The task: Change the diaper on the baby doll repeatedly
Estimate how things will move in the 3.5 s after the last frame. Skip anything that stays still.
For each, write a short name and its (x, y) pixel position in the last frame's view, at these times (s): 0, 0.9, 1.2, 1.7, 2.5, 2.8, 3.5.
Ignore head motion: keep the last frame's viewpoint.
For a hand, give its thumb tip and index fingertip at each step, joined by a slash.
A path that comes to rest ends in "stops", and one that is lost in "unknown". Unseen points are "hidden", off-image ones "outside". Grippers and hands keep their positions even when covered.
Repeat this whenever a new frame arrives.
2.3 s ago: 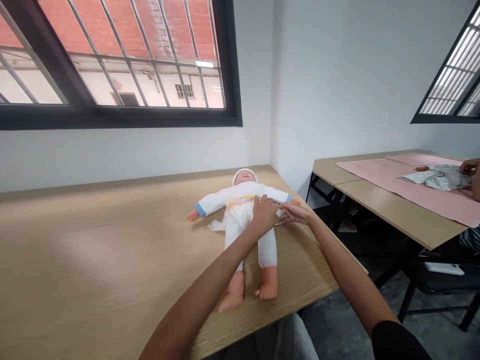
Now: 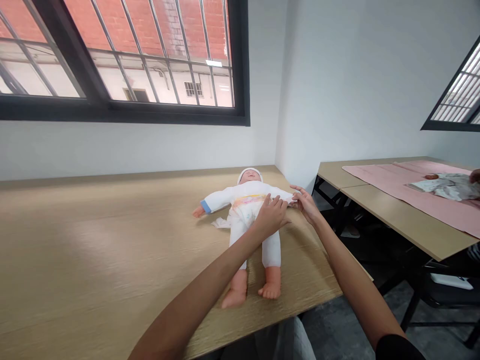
left hand: (291, 221)/(287, 208) (284, 216)/(284, 212) (282, 214)/(286, 210) (286, 218)/(283, 209) (287, 214)/(278, 199) (286, 218)/(279, 204) (286, 220)/(278, 208)
right hand: (293, 196)/(291, 187) (275, 194)/(267, 187) (263, 198)/(253, 188) (281, 188)/(278, 188) unknown

